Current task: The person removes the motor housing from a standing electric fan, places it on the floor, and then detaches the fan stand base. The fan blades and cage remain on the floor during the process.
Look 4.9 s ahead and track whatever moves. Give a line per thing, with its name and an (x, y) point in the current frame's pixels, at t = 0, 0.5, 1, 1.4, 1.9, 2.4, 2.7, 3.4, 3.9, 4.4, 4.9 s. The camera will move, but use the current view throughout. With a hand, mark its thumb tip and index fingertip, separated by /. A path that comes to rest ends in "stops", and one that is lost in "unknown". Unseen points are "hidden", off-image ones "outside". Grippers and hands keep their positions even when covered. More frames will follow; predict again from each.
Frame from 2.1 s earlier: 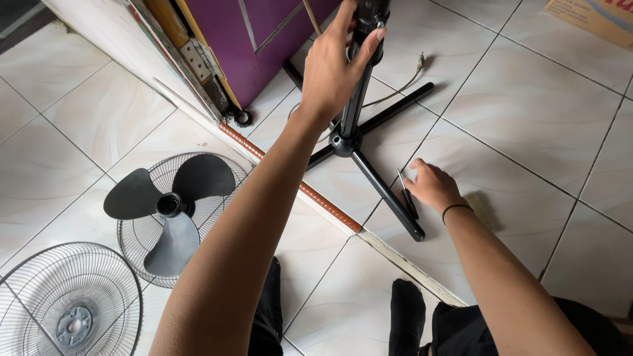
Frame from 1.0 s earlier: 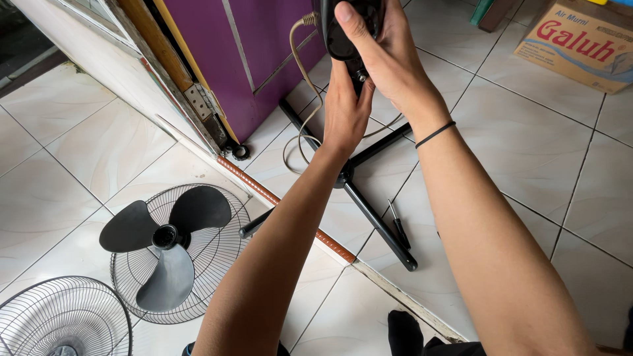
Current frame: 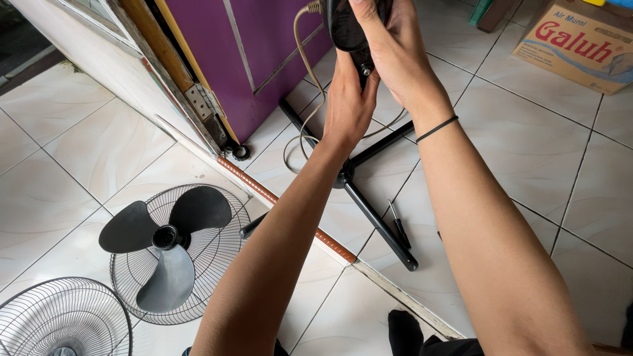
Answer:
black fan motor housing: (354, 22) (351, 17) (348, 5) (348, 10) (370, 14) (362, 51) (347, 54) (261, 93) (236, 101) (222, 119) (216, 118)
black fan stand with cross base: (346, 170) (345, 171) (340, 162) (343, 155) (343, 167) (368, 143) stops
left hand: (380, 66)/(348, 24) (379, 58)/(346, 9) (379, 52)/(354, 14) (368, 82)/(341, 46) (367, 129)/(342, 101) (350, 223)/(317, 194) (228, 135)/(257, 69) (184, 119)/(239, 82) (159, 122)/(220, 89) (248, 178)/(248, 184) (270, 190)/(268, 191)
right hand: outside outside/(359, 5) outside/(363, 10) outside (343, 23)/outside (309, 100)/(353, 58) (299, 125)/(339, 82) (254, 177)/(269, 130) (247, 190)/(262, 136) (236, 192)/(257, 148) (226, 178)/(245, 144)

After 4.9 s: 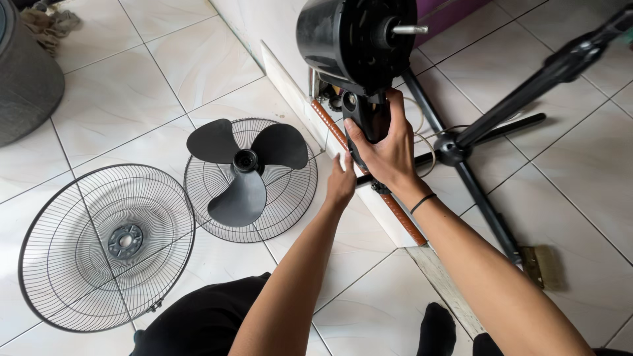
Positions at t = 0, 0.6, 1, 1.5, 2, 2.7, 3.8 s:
black fan motor housing: (358, 59) (320, 69) (310, 79) (303, 98) (297, 107) (288, 115) (290, 118)
left hand: (348, 153)/(338, 154) (265, 72)/(301, 83) (263, 60)/(295, 85) (270, 87)/(296, 100) (264, 98)/(287, 110) (260, 106)/(270, 116) (274, 115)/(270, 107)
right hand: (348, 122)/(373, 94) (314, 125)/(334, 100) (304, 128)/(322, 106) (301, 142)/(317, 121) (296, 143)/(309, 119) (293, 149)/(307, 127) (296, 152)/(309, 136)

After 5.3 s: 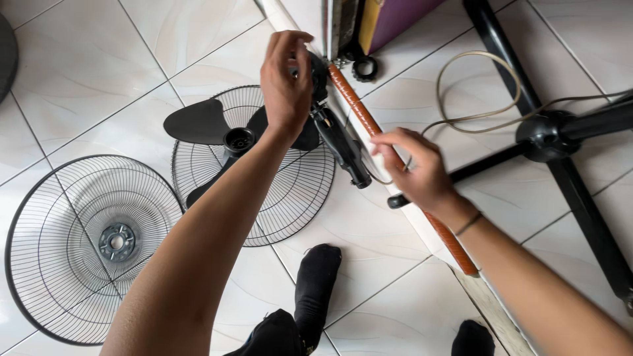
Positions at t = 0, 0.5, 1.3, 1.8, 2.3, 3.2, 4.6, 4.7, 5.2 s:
black fan stand with cross base: (579, 129) (579, 129) (579, 129) (579, 129) (579, 129) (625, 123) (594, 120) stops
black-handled screwdriver: hidden outside outside (542, 226) (554, 270) stops
beige power cord with plug: (463, 121) (463, 121) (463, 121) (463, 121) (463, 121) (463, 121) (360, 100) (354, 102) (368, 148)
left hand: (303, 42)/(312, 40) (504, 54)/(504, 49) (541, 55)/(536, 53) outside outside (486, 131)/(495, 56) (340, 132)/(340, 155) (334, 126)/(340, 150) (385, 100)/(385, 117)
right hand: (382, 148)/(377, 142) outside (627, 143)/outside (533, 235)/(544, 226) (556, 225)/(574, 211) outside (547, 51)/(562, 74) (538, 46)/(560, 78) (365, 187)/(370, 189)

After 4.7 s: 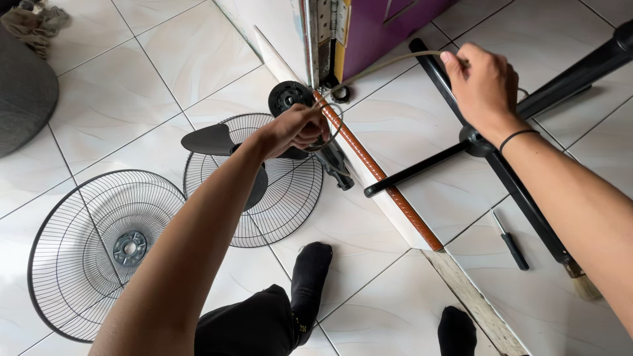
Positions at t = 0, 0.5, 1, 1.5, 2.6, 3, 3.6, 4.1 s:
beige power cord with plug: (336, 105) (344, 134) (332, 123) (318, 132) (320, 145) (315, 143) (325, 191) (325, 191)
left hand: (323, 118)/(327, 134) (355, 94)/(358, 112) (329, 93)/(319, 141) (307, 96)/(310, 121) (315, 142)/(308, 142) (310, 143)/(301, 124) (325, 123)/(317, 107) (389, 108)/(376, 92)
right hand: (442, 57)/(461, 76) (345, 152)/(349, 157) (337, 138)/(337, 114) (332, 118)/(325, 122) (317, 158)/(338, 133) (313, 178)/(324, 161) (333, 180)/(336, 162) (429, 138)/(431, 139)

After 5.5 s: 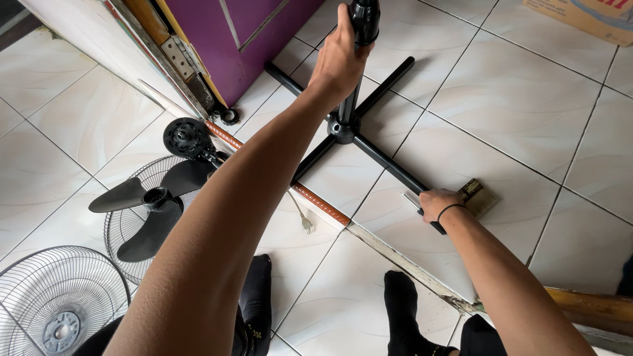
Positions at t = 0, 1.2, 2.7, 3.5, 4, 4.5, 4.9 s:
black fan stand with cross base: (347, 109) (329, 125) (320, 138) (309, 133) (311, 134) (313, 136) (318, 137)
left hand: (370, 42)/(350, 13) (341, 73)/(324, 54) (324, 76)/(302, 46) (309, 78)/(284, 47) (310, 89)/(294, 63) (318, 89)/(304, 60) (322, 96)/(307, 71)
right hand: (429, 220)/(433, 213) (423, 156)/(427, 147) (283, 24)/(299, 35) (265, 25)/(284, 35) (262, 23)/(274, 45) (263, 2)/(273, 33) (276, 0)/(287, 43)

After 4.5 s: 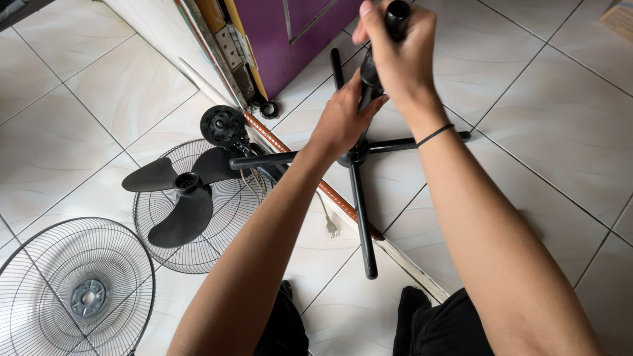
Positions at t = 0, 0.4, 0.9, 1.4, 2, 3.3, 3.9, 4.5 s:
left hand: (386, 98)/(374, 66) (386, 104)/(373, 76) (385, 109)/(368, 74) (378, 102)/(357, 79) (370, 111)/(355, 84) (377, 114)/(357, 89) (372, 114)/(358, 88) (370, 114)/(358, 76)
right hand: (365, 6)/(363, 38) (372, 4)/(372, 49) (367, 11)/(376, 56) (358, 20)/(362, 35) (365, 21)/(368, 34) (356, 22)/(362, 59) (364, 8)/(364, 47) (355, 7)/(355, 41)

